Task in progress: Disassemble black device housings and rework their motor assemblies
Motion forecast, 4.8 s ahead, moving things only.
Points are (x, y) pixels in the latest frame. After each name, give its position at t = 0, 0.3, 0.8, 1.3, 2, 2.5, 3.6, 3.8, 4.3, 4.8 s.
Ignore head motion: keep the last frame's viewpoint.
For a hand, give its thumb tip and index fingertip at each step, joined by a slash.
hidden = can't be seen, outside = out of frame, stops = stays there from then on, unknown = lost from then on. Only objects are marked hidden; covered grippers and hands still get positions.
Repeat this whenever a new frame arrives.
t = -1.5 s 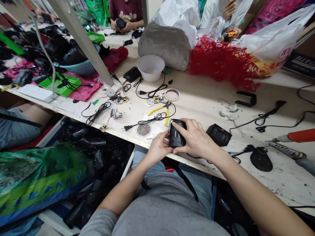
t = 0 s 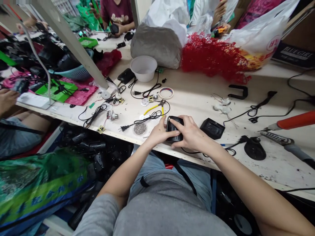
black device housing with power cord: (174, 128) (176, 130) (177, 130) (175, 130) (180, 128) (180, 126) (183, 127) (183, 128) (182, 126) (185, 128)
left hand: (178, 133)/(165, 116) (178, 132)/(169, 113) (179, 132)/(175, 113) (175, 131)/(164, 113) (178, 132)/(176, 128) (172, 121)/(175, 122) (186, 135)/(177, 123) (186, 138)/(177, 120) (189, 135)/(180, 121) (193, 143)/(186, 129)
right hand: (169, 145)/(168, 119) (187, 129)/(187, 124) (181, 145)/(179, 152) (176, 139)/(180, 140) (178, 137)/(189, 127) (198, 133)/(193, 138) (184, 140)/(196, 123) (183, 141)/(195, 123) (182, 139)/(191, 118) (195, 137)/(202, 131)

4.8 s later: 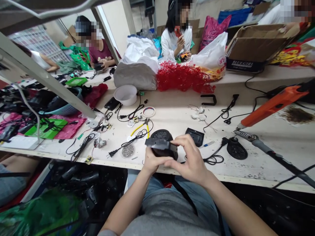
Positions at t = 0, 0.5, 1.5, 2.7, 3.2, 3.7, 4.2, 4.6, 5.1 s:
black device housing with power cord: (161, 145) (158, 130) (145, 132) (152, 154) (150, 149) (156, 148) (154, 149) stops
left hand: (173, 157)/(166, 144) (162, 131)/(158, 126) (144, 133)/(146, 130) (158, 154)/(153, 147) (156, 147)/(144, 135) (162, 143)/(169, 141) (167, 143)/(170, 144) (167, 143)/(171, 146) (147, 136)/(144, 138)
right hand: (169, 152)/(172, 146) (174, 133)/(176, 128) (165, 183)/(161, 171) unknown

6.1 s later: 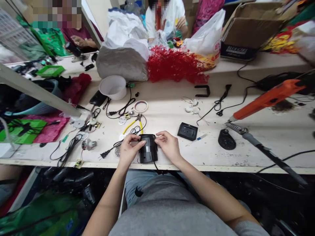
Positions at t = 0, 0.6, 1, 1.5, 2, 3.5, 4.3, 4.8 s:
black device housing with power cord: (148, 148) (153, 151) (158, 150) (161, 149) (161, 148) (165, 148) stops
left hand: (145, 140)/(139, 139) (147, 143)/(143, 142) (151, 141)/(149, 141) (153, 142)/(152, 140) (154, 144)/(153, 141) (147, 143)/(144, 141) (150, 152)/(148, 151) (152, 151)/(148, 149)
right hand: (156, 140)/(156, 136) (162, 144)/(156, 141) (167, 144)/(162, 140) (199, 100)/(203, 99) (200, 97)/(203, 97) (188, 90)/(190, 91) (153, 155)/(149, 158) (174, 151)/(173, 151)

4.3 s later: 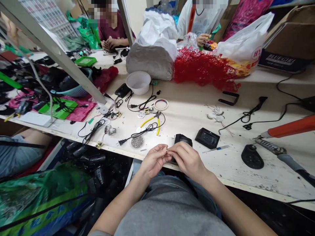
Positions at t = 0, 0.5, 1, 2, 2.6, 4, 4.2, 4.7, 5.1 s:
black device housing with power cord: (183, 144) (183, 144) (183, 144) (183, 144) (183, 144) (179, 148) stops
left hand: (169, 148)/(166, 147) (168, 148)/(164, 145) (169, 151)/(165, 146) (173, 151)/(169, 148) (181, 152)/(179, 149) (170, 146)/(166, 144) (169, 147)/(164, 144) (166, 147)/(162, 147) (169, 151)/(164, 151)
right hand: (173, 151)/(168, 154) (194, 152)/(191, 153) (200, 161)/(196, 162) (202, 162)/(196, 164) (192, 156)/(189, 156) (188, 165)/(185, 160) (185, 166)/(185, 158) stops

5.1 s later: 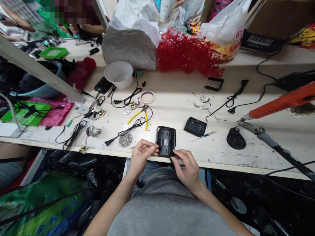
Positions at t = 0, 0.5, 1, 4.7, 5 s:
black device housing with power cord: hidden hidden hidden outside (235, 229)
left hand: (157, 146)/(152, 147) (165, 151)/(157, 150) (166, 153)/(155, 144) (192, 172)/(209, 177) (221, 232)/outside
right hand: (175, 156)/(171, 150) (175, 156)/(172, 150) (175, 155)/(171, 149) outside outside/(219, 209)

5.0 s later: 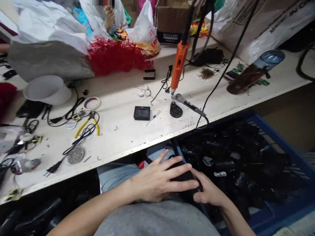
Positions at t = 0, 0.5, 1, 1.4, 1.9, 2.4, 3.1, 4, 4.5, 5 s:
black device housing with power cord: (183, 178) (95, 139) (114, 132) (122, 141) (130, 143) (125, 141) (123, 137) (125, 136) (130, 130) (132, 134)
orange electric screwdriver: (178, 66) (178, 66) (178, 66) (178, 66) (178, 66) (178, 66) (177, 66) hidden hidden (125, 96)
left hand: (172, 187)/(193, 181) (78, 147)/(92, 138) (96, 133)/(107, 130) (106, 140)/(114, 132) (115, 153)/(117, 131) (115, 141)/(111, 132) (111, 139)/(104, 133) (176, 132)/(177, 123) (130, 143)/(117, 132) (127, 141)/(118, 133)
right hand: (187, 196)/(178, 171) (144, 151)/(142, 146) (139, 158)/(134, 160) (117, 157)/(103, 142) (118, 126)/(115, 125) (160, 115)/(164, 115) (165, 80)/(184, 62) unknown

